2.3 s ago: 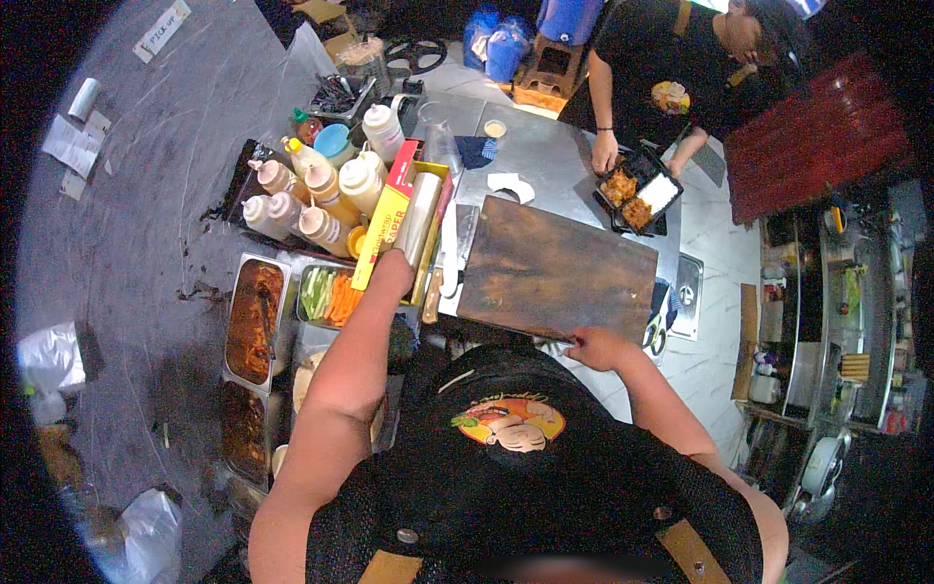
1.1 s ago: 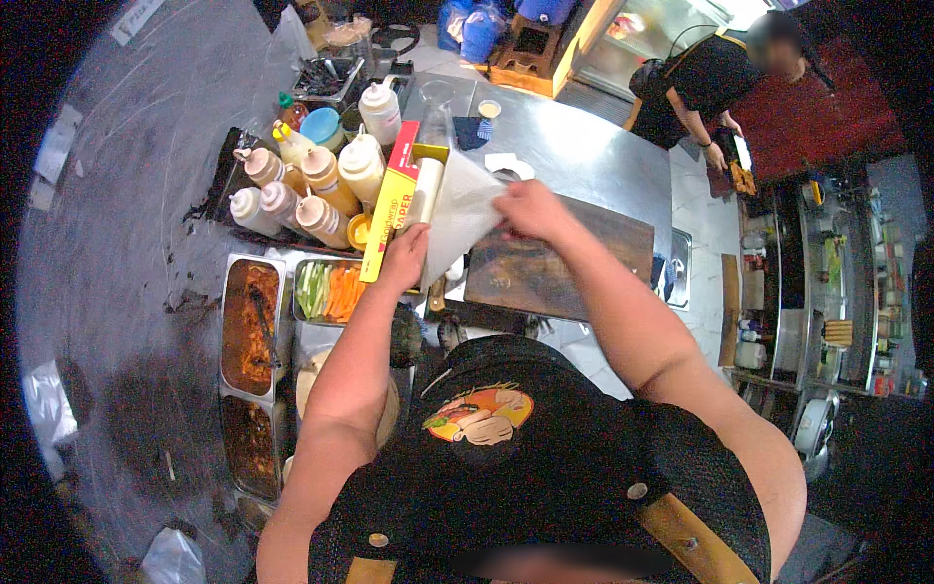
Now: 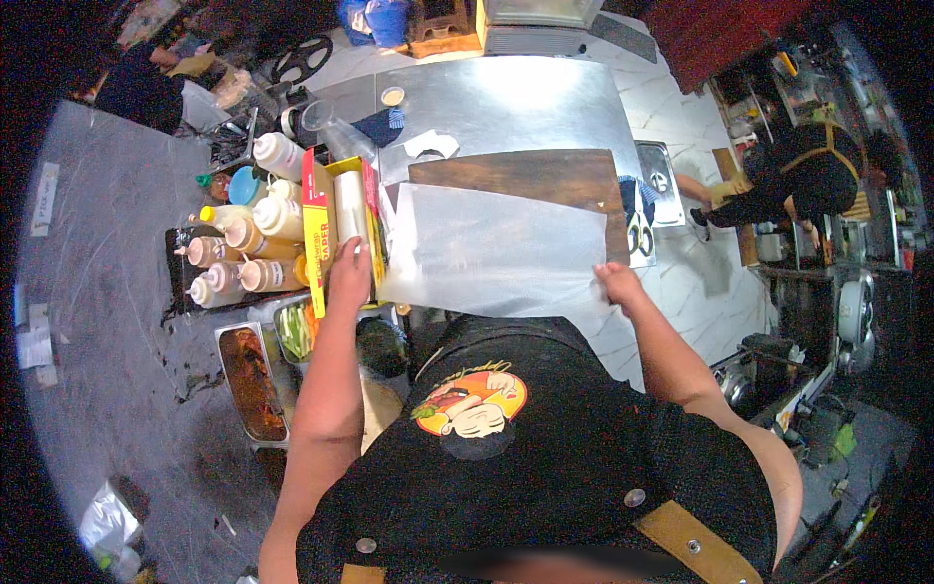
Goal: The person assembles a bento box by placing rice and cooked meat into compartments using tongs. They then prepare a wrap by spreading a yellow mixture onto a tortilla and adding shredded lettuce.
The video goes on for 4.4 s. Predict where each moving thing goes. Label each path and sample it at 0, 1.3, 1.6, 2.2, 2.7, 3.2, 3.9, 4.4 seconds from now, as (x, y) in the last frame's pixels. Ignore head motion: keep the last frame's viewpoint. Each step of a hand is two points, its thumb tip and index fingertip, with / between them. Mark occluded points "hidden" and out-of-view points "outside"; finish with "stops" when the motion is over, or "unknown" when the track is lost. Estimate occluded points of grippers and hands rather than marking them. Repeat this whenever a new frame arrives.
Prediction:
sheet of wax paper: (496, 251) (511, 218) (494, 233) stops
left hand: (366, 248)/(357, 240) (499, 267)/(478, 247) (405, 384)/(396, 387) (382, 378)/(348, 382) (383, 381)/(347, 381) (381, 376)/(349, 378) (375, 378)/(351, 379) (370, 395)/(358, 389)
right hand: (596, 267)/(600, 277) (590, 248)/(601, 239) (576, 257)/(587, 247) (534, 324)/(546, 314) (534, 320)/(545, 312) (538, 306)/(545, 297) (500, 290)/(510, 276) (522, 281)/(529, 268)

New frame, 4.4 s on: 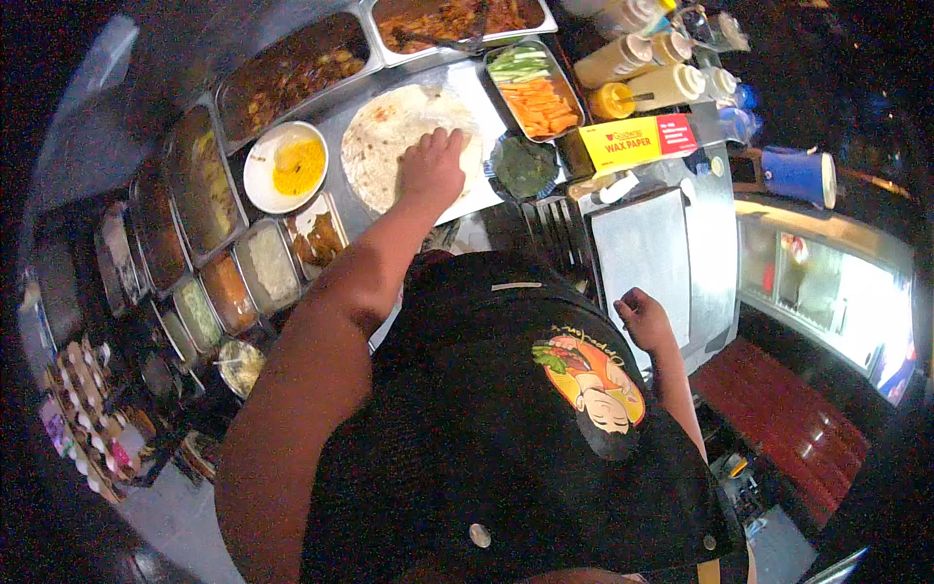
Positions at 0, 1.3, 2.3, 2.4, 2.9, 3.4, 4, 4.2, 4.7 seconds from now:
flour tortilla: (407, 147) (717, 324) (644, 287) (645, 288) (655, 292) stops
white paper slip: (687, 188) (687, 188) (687, 188) (687, 188) (687, 188) (687, 188) (686, 171) (678, 169) (710, 214)
left hand: (453, 162)/(453, 145) (744, 303)/(723, 271) (618, 248)/(623, 224) (618, 250)/(623, 228) (638, 311)/(657, 283) (637, 310)/(652, 280) (642, 251)/(650, 229) stops
right hand: (618, 304)/(627, 307) (699, 361)/(697, 331) (650, 325)/(642, 322) (649, 327)/(644, 327) (657, 292)/(671, 279) (659, 288)/(669, 274) (690, 185)/(697, 173) (679, 181)/(686, 169) (715, 202)/(713, 199)

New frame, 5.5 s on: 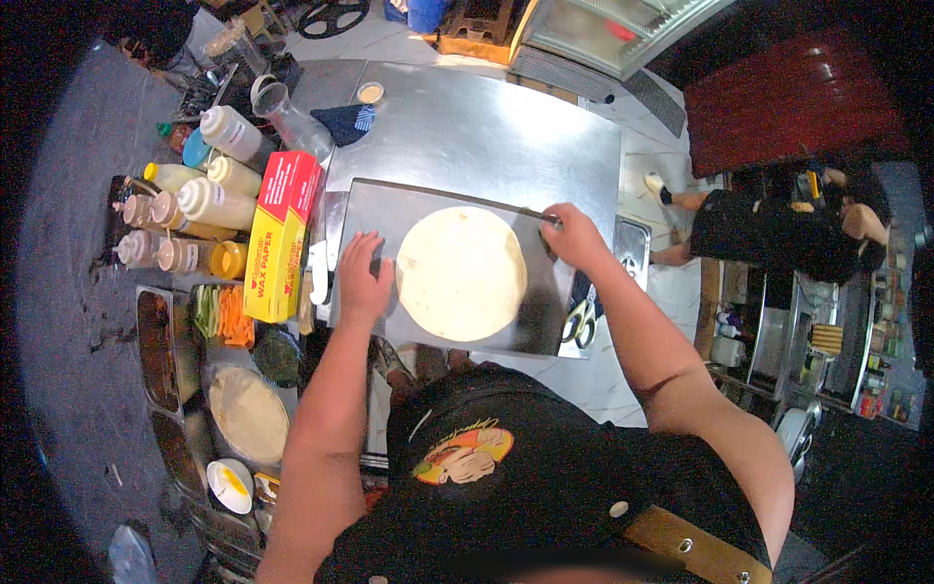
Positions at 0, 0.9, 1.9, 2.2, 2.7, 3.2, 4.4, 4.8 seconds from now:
white bowl of yellow shreds: (231, 485) (231, 485) (226, 475) (230, 472) (226, 476) (239, 437) (234, 422) (246, 422)
left hand: (388, 261)/(381, 239) (353, 439)/(357, 421) (265, 473)/(271, 479) (260, 476)/(267, 480) (252, 483)/(259, 475) (258, 440)/(255, 418) (253, 425)/(253, 403) (262, 421)/(261, 399)
right hand: (544, 225)/(549, 211) (527, 371)/(532, 355) (442, 344)/(448, 337) (427, 344)/(433, 337) (361, 391)/(366, 369) (256, 429)/(241, 408) (274, 392)/(271, 382) (290, 386)/(291, 377)

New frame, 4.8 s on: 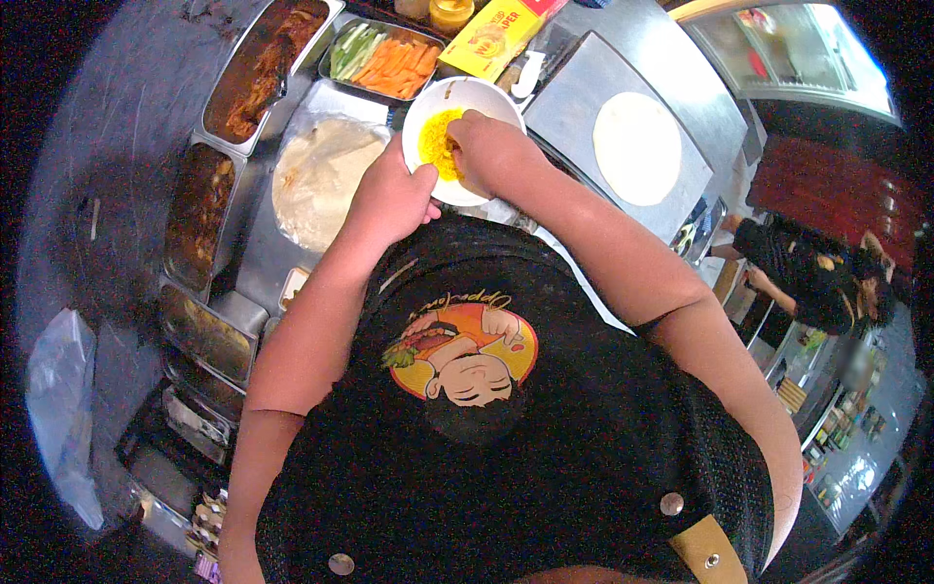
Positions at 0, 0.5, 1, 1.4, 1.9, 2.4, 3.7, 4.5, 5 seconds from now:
white bowl of yellow shreds: (463, 140) (477, 139) (512, 136) (511, 131) (492, 141) (412, 120) (474, 110) (487, 147) (528, 157)
left hand: (428, 168)/(426, 149) (435, 167)/(439, 150) (457, 160)/(461, 143) (453, 153)/(460, 142) (424, 165)/(433, 148) (365, 152)/(383, 126) (423, 112)/(446, 115) (443, 130)/(454, 146) (487, 161)/(479, 128)
right hand: (462, 153)/(462, 147) (499, 151)/(501, 139) (555, 126)/(555, 126) (597, 157)/(601, 153) (542, 157)/(538, 140) (501, 60)/(500, 39) (475, 135)/(473, 98) (479, 180)/(471, 156) (510, 161)/(490, 153)

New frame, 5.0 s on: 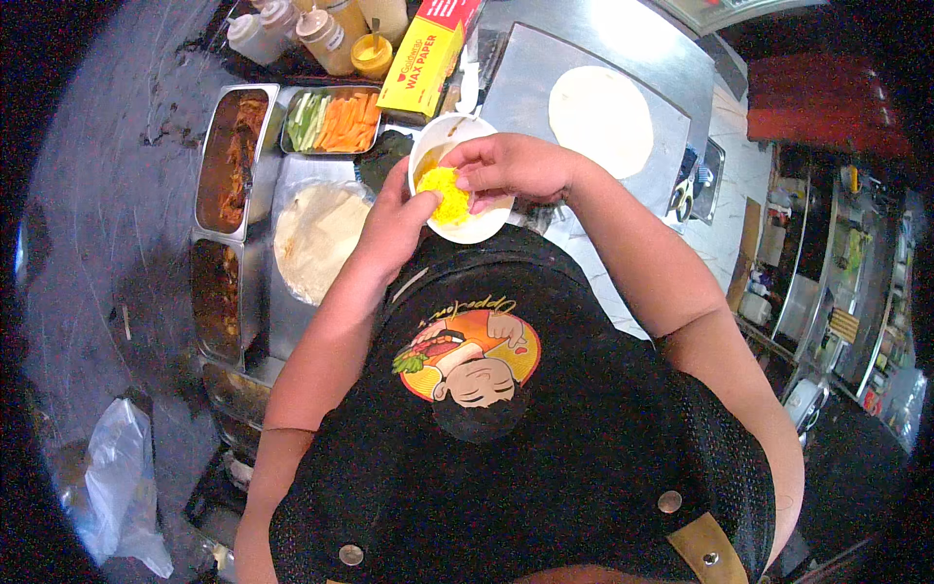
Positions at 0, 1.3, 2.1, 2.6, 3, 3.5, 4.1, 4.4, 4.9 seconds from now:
white bowl of yellow shreds: (460, 178) (535, 145) (535, 160) (525, 159) (527, 156) (536, 153) (577, 142) (564, 148) (556, 153)
handful of yellow shreds: (445, 194) (634, 114) (615, 114) (618, 117) (623, 118) (627, 121) (678, 118) (678, 118) (639, 115)
left hand: (436, 190)/(426, 159) (497, 169)/(488, 149) (501, 187)/(486, 169) (490, 184)/(478, 169) (491, 179)/(483, 167) (500, 175)/(494, 162) (538, 153)/(539, 147) (525, 161)/(527, 156) (516, 167)/(516, 165)
right hand: (457, 183)/(442, 179) (628, 114)/(619, 106) (602, 113)/(595, 92) (624, 122)/(619, 101) (634, 131)/(630, 109) (633, 134)/(630, 112) (618, 123)/(611, 103) (628, 116)/(625, 114) (611, 120)/(604, 113)

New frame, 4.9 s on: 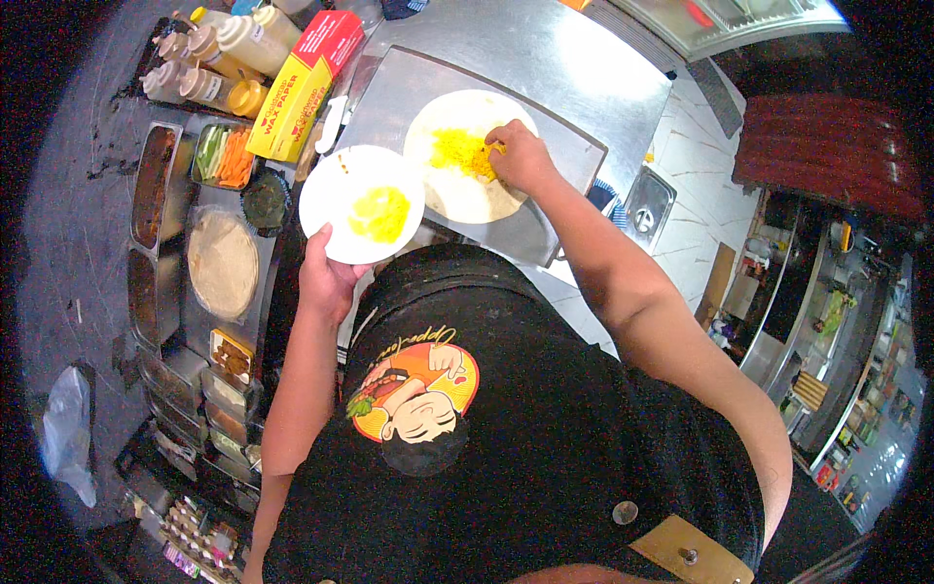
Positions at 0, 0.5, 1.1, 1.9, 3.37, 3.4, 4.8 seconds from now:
white bowl of yellow shreds: (362, 204) (367, 200) (423, 173) (496, 78) (486, 15) stops
left hand: (324, 220)/(349, 210) (330, 216)/(353, 204) (391, 182)/(413, 176) (458, 81)/(475, 88) (420, 147)/(422, 139) (423, 154)/(426, 141) (449, 169)/(455, 148)
right hand: (494, 151)/(492, 142) (492, 151)/(492, 146) (458, 185)/(453, 167) (562, 93)/(564, 100) (514, 66)/(518, 82) (517, 85)/(521, 98) (500, 180)/(493, 162)

